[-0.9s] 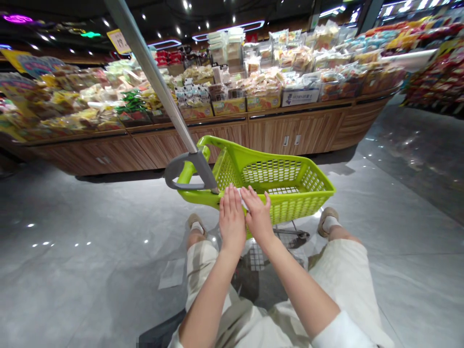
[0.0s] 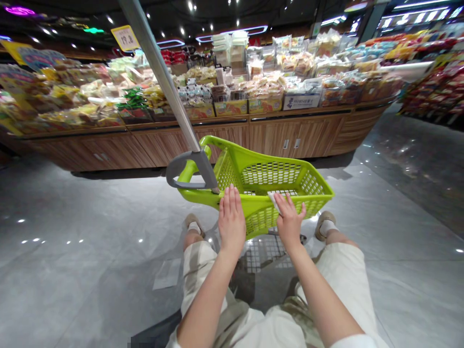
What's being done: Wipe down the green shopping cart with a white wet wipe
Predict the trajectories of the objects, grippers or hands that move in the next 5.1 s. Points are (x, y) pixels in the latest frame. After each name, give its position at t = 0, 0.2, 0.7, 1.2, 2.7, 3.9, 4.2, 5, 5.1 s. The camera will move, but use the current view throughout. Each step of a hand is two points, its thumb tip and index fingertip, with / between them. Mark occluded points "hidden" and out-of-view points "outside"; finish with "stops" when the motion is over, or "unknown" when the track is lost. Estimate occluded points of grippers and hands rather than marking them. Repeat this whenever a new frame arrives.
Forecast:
white wet wipe: (274, 199) (260, 200) (280, 200) (268, 200) (269, 200) (262, 200) (260, 199) (243, 198) (249, 199)
right hand: (282, 215)/(273, 194) (269, 214)/(259, 193) (286, 213)/(278, 194) (280, 215)/(268, 194) (276, 213)/(265, 193) (274, 212)/(262, 192) (267, 212)/(258, 190) (251, 212)/(240, 192) (257, 213)/(246, 192)

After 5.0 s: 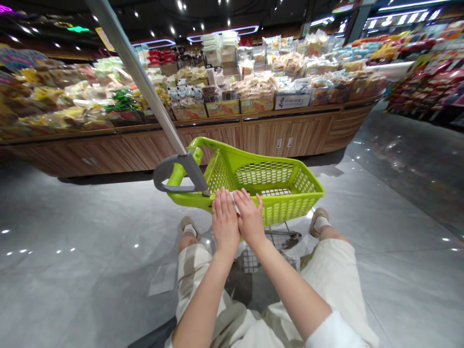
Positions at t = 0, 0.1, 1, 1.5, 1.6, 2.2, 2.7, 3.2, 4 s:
white wet wipe: (234, 199) (240, 200) (280, 200) (252, 202) (267, 200) (257, 201) (234, 199) (252, 200) (233, 198)
right hand: (243, 213)/(231, 193) (249, 214)/(236, 193) (286, 213)/(278, 192) (263, 214)/(249, 193) (278, 214)/(267, 193) (268, 213)/(255, 193) (244, 212)/(230, 192) (261, 212)/(251, 191) (242, 211)/(229, 193)

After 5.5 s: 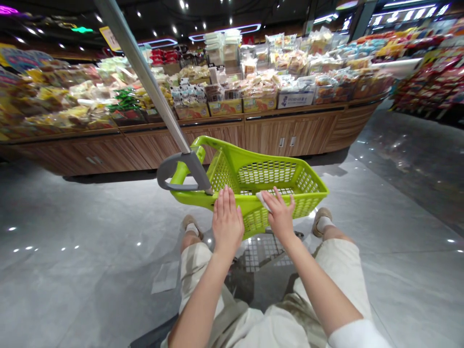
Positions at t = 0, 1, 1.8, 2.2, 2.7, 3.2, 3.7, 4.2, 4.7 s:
white wet wipe: (262, 200) (241, 200) (245, 199) (267, 198) (282, 199) (260, 200) (240, 198) (232, 197) (262, 198)
right hand: (276, 212)/(262, 192) (250, 211)/(238, 192) (253, 210)/(239, 193) (274, 210)/(263, 192) (288, 211)/(278, 192) (271, 213)/(257, 192) (250, 210)/(236, 192) (240, 209)/(227, 193) (269, 210)/(258, 193)

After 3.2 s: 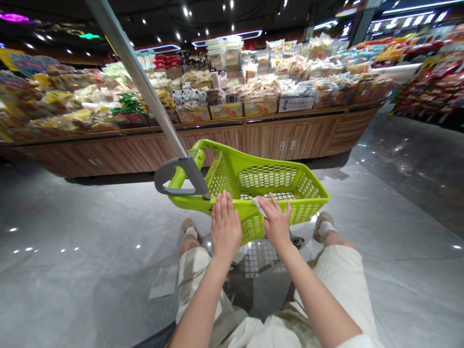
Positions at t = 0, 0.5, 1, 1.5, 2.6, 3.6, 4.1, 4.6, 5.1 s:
white wet wipe: (259, 205) (238, 203) (230, 202) (261, 202) (280, 204) (244, 204) (239, 205) (252, 205) (276, 205)
right hand: (270, 218)/(256, 197) (249, 216)/(234, 197) (238, 214)/(226, 197) (268, 215)/(257, 197) (288, 216)/(278, 197) (252, 216)/(238, 197) (247, 217)/(232, 198) (262, 219)/(250, 197) (282, 218)/(273, 198)

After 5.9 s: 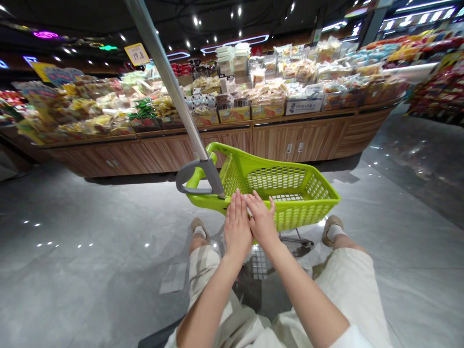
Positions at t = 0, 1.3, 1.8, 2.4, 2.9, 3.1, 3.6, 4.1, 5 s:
green shopping cart: (265, 192) (263, 191) (256, 189) (248, 185) stops
white wet wipe: (247, 204) (251, 205) (289, 202) (308, 202) (317, 205) (298, 203) (316, 203) (299, 205) (307, 203)
left hand: (246, 215)/(243, 194) (246, 214)/(243, 194) (241, 204)/(233, 185) (268, 206)/(267, 189) (263, 210)/(270, 192) (265, 210)/(270, 191) stops
right hand: (258, 216)/(243, 196) (259, 215)/(246, 197) (299, 213)/(288, 196) (314, 215)/(305, 197) (326, 219)/(315, 199) (305, 216)/(296, 195) (324, 218)/(315, 199) (308, 216)/(297, 197) (311, 216)/(304, 196)

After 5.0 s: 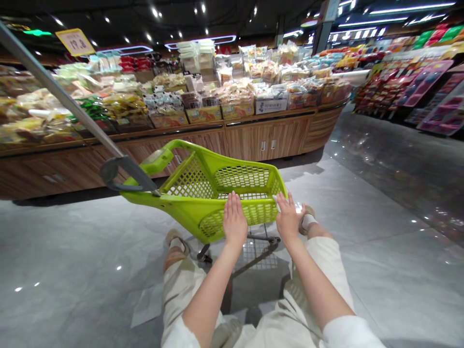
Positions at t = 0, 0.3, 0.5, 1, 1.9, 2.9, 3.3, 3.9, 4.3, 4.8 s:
white wet wipe: (277, 201) (249, 203) (282, 202) (263, 204) (264, 203) (271, 204) (242, 203) (242, 203) (267, 202) (283, 200)
right hand: (282, 213)/(274, 194) (260, 214)/(248, 197) (289, 214)/(281, 195) (272, 215)/(260, 197) (271, 214)/(262, 196) (280, 216)/(270, 197) (250, 215)/(240, 198) (250, 215)/(239, 198) (275, 213)/(267, 194) (290, 214)/(280, 196)

